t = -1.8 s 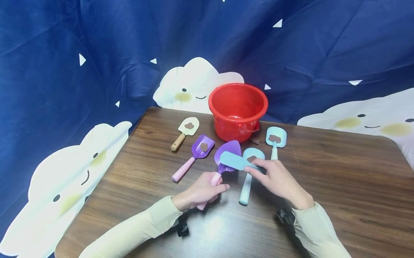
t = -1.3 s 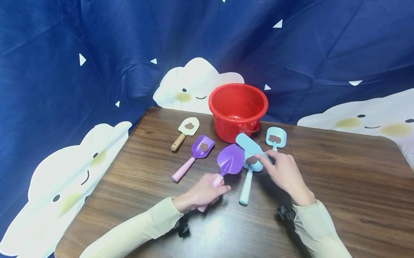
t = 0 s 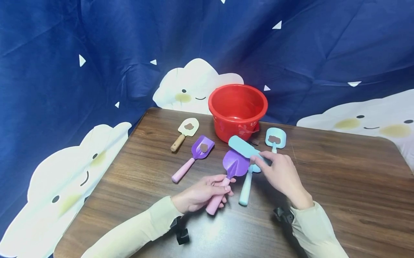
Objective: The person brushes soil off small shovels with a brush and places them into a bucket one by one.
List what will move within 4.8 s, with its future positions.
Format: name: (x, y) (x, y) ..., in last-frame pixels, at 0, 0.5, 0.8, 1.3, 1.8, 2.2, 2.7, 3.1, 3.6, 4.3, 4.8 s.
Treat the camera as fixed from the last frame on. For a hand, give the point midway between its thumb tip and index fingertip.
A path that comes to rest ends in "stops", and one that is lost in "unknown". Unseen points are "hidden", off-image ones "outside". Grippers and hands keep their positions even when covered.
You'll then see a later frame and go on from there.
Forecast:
light blue brush: (248, 150) (235, 168) (244, 153) (245, 153) (242, 159) (254, 145) (247, 159) (259, 146) (244, 157) (251, 150) (261, 146)
left hand: (237, 185) (236, 186) (237, 190) (241, 188) (241, 189) (243, 194) (241, 187) (243, 193) (243, 190) (243, 192) (242, 196)
right hand: (259, 157) (247, 173) (256, 159) (257, 159) (254, 164) (267, 150) (261, 164) (270, 151) (259, 162) (263, 157) (274, 152)

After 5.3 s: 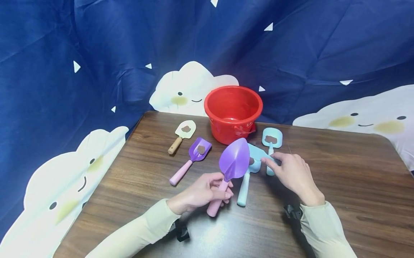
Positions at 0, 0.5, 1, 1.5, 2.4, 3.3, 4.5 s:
purple pointed shovel with pink handle: (226, 178) (215, 141) (222, 116) (223, 114) (228, 110) stops
light blue brush: (259, 154) (261, 155) (263, 157) (265, 157) (277, 155) (280, 157) (277, 159)
left hand: (236, 192) (223, 149) (221, 125) (222, 116) (218, 131) (251, 187) (249, 182)
right hand: (270, 159) (273, 159) (274, 162) (278, 161) (290, 161) (294, 163) (290, 164)

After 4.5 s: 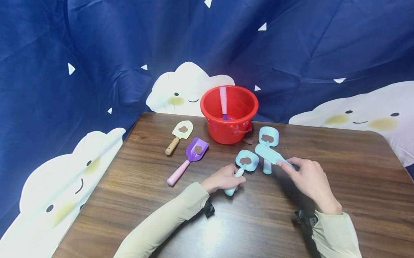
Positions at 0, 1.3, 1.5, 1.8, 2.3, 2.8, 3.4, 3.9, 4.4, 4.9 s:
light blue brush: (274, 157) (246, 169) (247, 166) (248, 162) (251, 158) (247, 161) (249, 159) (256, 150) (245, 166) (254, 151)
light blue shovel with pale mint handle: (241, 171) (234, 177) (233, 177) (233, 177) (234, 179) (231, 177) (229, 175) (231, 176) (228, 178) (228, 181)
left hand: (246, 181) (241, 190) (240, 188) (240, 189) (242, 189) (239, 188) (237, 187) (239, 189) (237, 191) (236, 193)
right hand: (286, 162) (257, 173) (259, 170) (260, 167) (262, 164) (261, 166) (262, 165) (267, 157) (258, 172) (265, 159)

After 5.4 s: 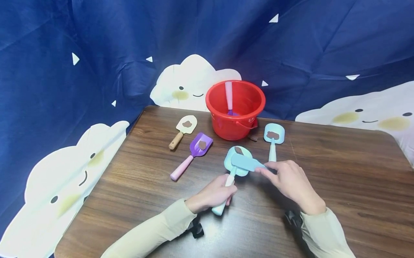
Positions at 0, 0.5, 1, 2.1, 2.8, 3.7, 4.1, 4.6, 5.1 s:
light blue brush: (250, 164) (258, 148) (249, 165) (249, 167) (260, 150) (260, 152) (253, 157) (255, 158) (255, 152)
right hand: (263, 172) (270, 156) (262, 172) (263, 176) (273, 161) (274, 164) (267, 167) (269, 168) (269, 163)

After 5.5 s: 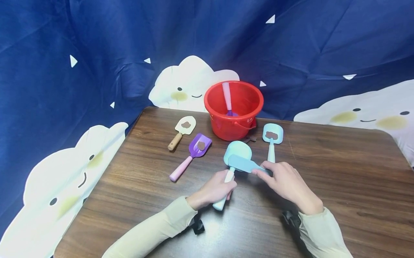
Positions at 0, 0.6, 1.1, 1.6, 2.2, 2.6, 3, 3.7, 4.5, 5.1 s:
light blue brush: (248, 166) (258, 150) (247, 165) (259, 149) (265, 149) (262, 151) (255, 158) (272, 146) (267, 147) (238, 168)
right hand: (264, 174) (272, 161) (262, 174) (273, 158) (277, 156) (272, 162) (269, 168) (284, 154) (279, 158) (254, 177)

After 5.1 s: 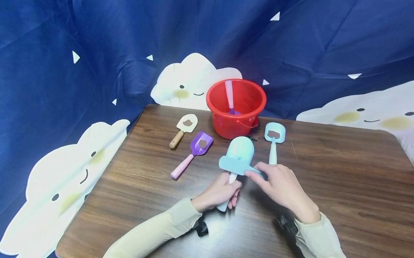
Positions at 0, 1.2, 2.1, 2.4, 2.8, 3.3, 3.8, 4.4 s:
light blue brush: (240, 167) (249, 161) (260, 152) (249, 166) (261, 153) (248, 168) (261, 155) (251, 166)
right hand: (255, 176) (264, 169) (271, 162) (265, 176) (273, 163) (263, 175) (271, 165) (267, 175)

